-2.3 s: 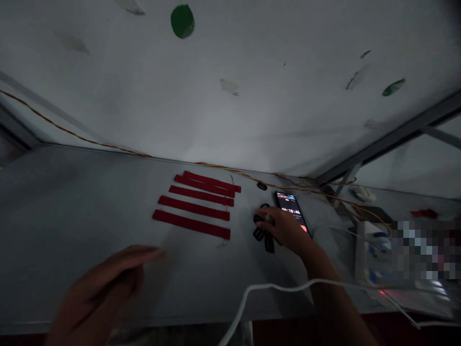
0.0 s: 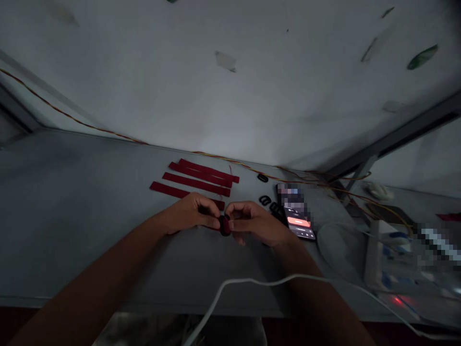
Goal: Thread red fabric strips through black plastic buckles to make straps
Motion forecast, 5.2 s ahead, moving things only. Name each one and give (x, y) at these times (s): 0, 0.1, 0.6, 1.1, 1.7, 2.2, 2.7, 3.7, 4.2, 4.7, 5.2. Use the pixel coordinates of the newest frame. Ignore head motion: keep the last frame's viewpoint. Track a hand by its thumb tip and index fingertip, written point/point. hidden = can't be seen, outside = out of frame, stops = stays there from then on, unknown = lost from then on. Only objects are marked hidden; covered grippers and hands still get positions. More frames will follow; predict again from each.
red fabric strip: (225, 226) (226, 223) (213, 223) (165, 210) (175, 212) (171, 211) (195, 218) (226, 188) (223, 200) (221, 205) (224, 202)
black plastic buckle: hidden hidden hidden hidden (255, 223) (227, 204) (207, 181) (202, 182) (210, 196) (211, 199) (213, 202)
left hand: (223, 225)/(220, 223) (224, 225)/(220, 221) (226, 215)/(223, 216) (222, 222)/(221, 213) (223, 220)/(227, 212) (228, 210)/(228, 200) (210, 186)/(209, 176) (204, 181)/(205, 172) (212, 193)/(216, 185) (215, 198)/(219, 189) (215, 199)/(218, 192)
right hand: (226, 226)/(228, 223) (226, 225)/(228, 222) (229, 216)/(223, 214) (231, 218)/(226, 219) (254, 227)/(255, 222) (232, 207)/(232, 206) (197, 225)/(195, 216) (233, 198)/(227, 183) (228, 200)/(230, 212) (226, 204)/(222, 205) (228, 201)/(223, 203)

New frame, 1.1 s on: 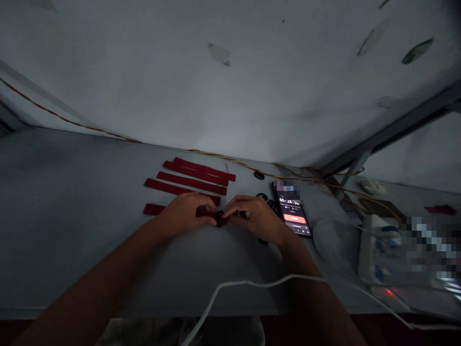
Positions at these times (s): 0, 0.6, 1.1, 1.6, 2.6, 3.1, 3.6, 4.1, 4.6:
red fabric strip: (160, 210) (170, 213) (166, 212) (191, 219) (221, 187) (219, 200) (216, 204) (220, 202) (215, 201)
black plastic buckle: hidden (252, 221) (223, 203) (202, 181) (198, 182) (206, 196) (206, 199) (209, 202) (210, 202)
left hand: (218, 221)/(217, 213) (219, 220)/(223, 211) (225, 209)/(224, 199) (205, 186)/(205, 175) (199, 180)/(200, 171) (207, 192)/(211, 184) (210, 198)/(215, 188) (210, 198)/(213, 191) (213, 202)/(215, 193)
right hand: (228, 217)/(222, 218) (251, 226)/(252, 221) (228, 206)/(229, 205) (193, 225)/(191, 216) (229, 197)/(222, 181) (224, 199)/(226, 211) (222, 203)/(218, 205) (224, 201)/(219, 202) (216, 208)/(214, 194)

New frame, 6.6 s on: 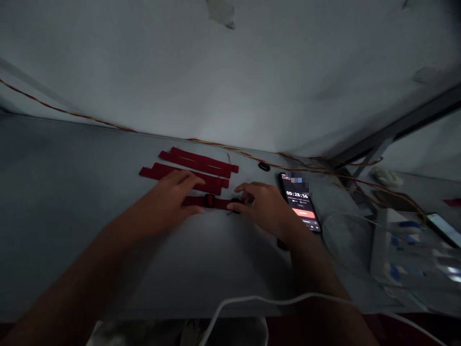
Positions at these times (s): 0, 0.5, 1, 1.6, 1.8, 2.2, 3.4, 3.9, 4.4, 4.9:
red fabric strip: (200, 201) (227, 200) (218, 204) (223, 200) (219, 204) (216, 207) (226, 190) (223, 189) (214, 192) (214, 187)
black plastic buckle: (245, 202) (231, 204) (211, 208) (216, 209) (208, 208) (206, 218) hidden (198, 195) (196, 195) (199, 192)
black plastic buckle: (210, 201) (216, 197) (217, 192) (220, 193) (218, 196) (218, 199) hidden (212, 190) stops
left hand: (200, 206)/(202, 185) (220, 203)/(225, 187) (223, 196)/(210, 193) (218, 198)/(218, 194) (207, 193)/(222, 189) (208, 194)/(222, 194) (219, 207)/(220, 207) (219, 199)/(218, 182) (204, 195)/(212, 187) (210, 192)/(212, 188)
right hand: (228, 204)/(231, 194) (229, 201)/(227, 194) (219, 195)/(221, 206) (223, 189)/(228, 205) (220, 193)/(228, 204) (223, 196)/(222, 200) (234, 182)/(233, 189) (230, 185)/(227, 179) (217, 198)/(215, 187) (225, 191)/(217, 185)

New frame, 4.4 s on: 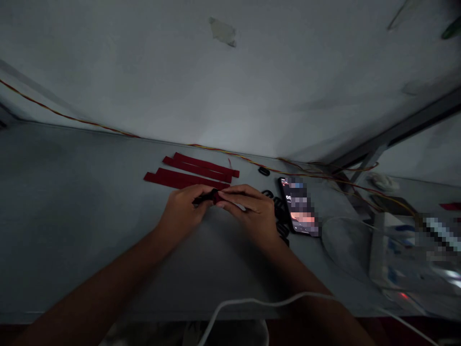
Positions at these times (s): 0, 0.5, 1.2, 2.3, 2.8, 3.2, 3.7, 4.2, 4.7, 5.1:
red fabric strip: (217, 197) (217, 192) (216, 195) (223, 211) (209, 222) (213, 197) (226, 208) (206, 211) (188, 224) (169, 226)
black plastic buckle: (200, 200) (202, 197) hidden (216, 214) (225, 223) (200, 203) (230, 215) (224, 215) (213, 227) (207, 224)
black plastic buckle: (212, 195) (212, 194) (211, 196) (225, 208) (230, 217) (214, 198) (214, 206) (214, 214) (203, 225) (199, 225)
left hand: (207, 199)/(214, 191) (212, 197)/(214, 193) (213, 197)/(218, 192) (220, 210)/(234, 202) (224, 216)/(236, 208) (220, 202)/(223, 184) (215, 199)/(227, 192) (194, 224)/(205, 218) (173, 233)/(183, 230) (197, 230)/(204, 216)
right hand: (220, 203)/(217, 192) (227, 196)/(219, 191) (226, 202)/(218, 196) (228, 209)/(230, 202) (236, 191)/(240, 192) (222, 195)/(220, 190) (221, 196)/(217, 195) (206, 221)/(202, 208) (192, 237)/(191, 218) (198, 237)/(198, 197)

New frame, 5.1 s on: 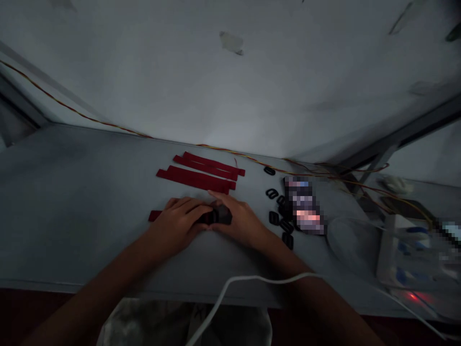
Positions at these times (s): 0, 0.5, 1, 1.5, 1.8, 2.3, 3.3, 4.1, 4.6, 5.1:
red fabric strip: (180, 217) (178, 216) (176, 217) (135, 187) (145, 190) stops
red fabric strip: (192, 182) (192, 182) (192, 182) (192, 182) (192, 181) (193, 187) (227, 195) (214, 200) stops
black plastic buckle: (215, 217) (213, 217) (211, 216) (170, 204) stops
black plastic buckle: (207, 218) (208, 217) (205, 216) (179, 205) (162, 199) stops
black plastic buckle: hidden hidden hidden hidden hidden (289, 210) (240, 198) (238, 206) (248, 207) (250, 205)
left hand: (205, 222)/(212, 210) (201, 222)/(209, 217) (192, 221)/(203, 218) (166, 204)/(180, 198) (223, 198)/(227, 192) (226, 202)/(230, 196) (234, 194)/(239, 186) (234, 208)/(225, 200) (231, 200)/(233, 194) (259, 233)/(265, 237)
right hand: (206, 229)/(206, 192) (207, 228)/(208, 201) (206, 227)/(207, 210) (244, 194)/(239, 195) (277, 217)/(273, 214) (297, 214)/(288, 208) (242, 194)/(240, 193) (238, 204)/(237, 206) (251, 205)/(253, 206) (272, 220)/(275, 216)

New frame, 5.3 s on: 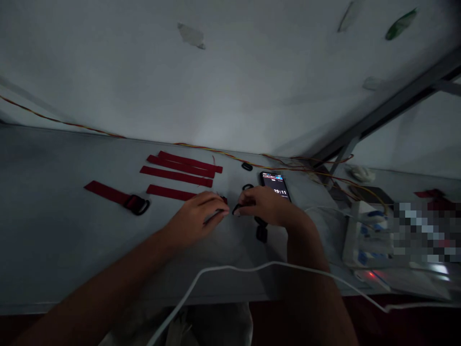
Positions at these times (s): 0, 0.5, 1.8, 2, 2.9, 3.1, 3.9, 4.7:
red fabric strip: (183, 196) (183, 196) (202, 186) (203, 187) (203, 189) (204, 189) (199, 187) (208, 200)
black plastic buckle: (236, 209) (176, 166) (192, 183) (193, 186) (193, 189) (196, 192) (194, 189) (200, 198)
left hand: (227, 214)/(230, 210) (184, 168)/(183, 162) (192, 179)/(190, 182) (194, 182)/(191, 184) (195, 184)/(195, 184) (196, 186)/(197, 185) (198, 187)/(198, 184) (205, 194)/(200, 195)
right hand: (237, 213)/(241, 210) (190, 203)/(186, 192) (208, 183)/(208, 192) (211, 184)/(210, 191) (209, 188)/(208, 193) (209, 188)/(208, 194) (205, 186)/(202, 181) (207, 192)/(208, 192)

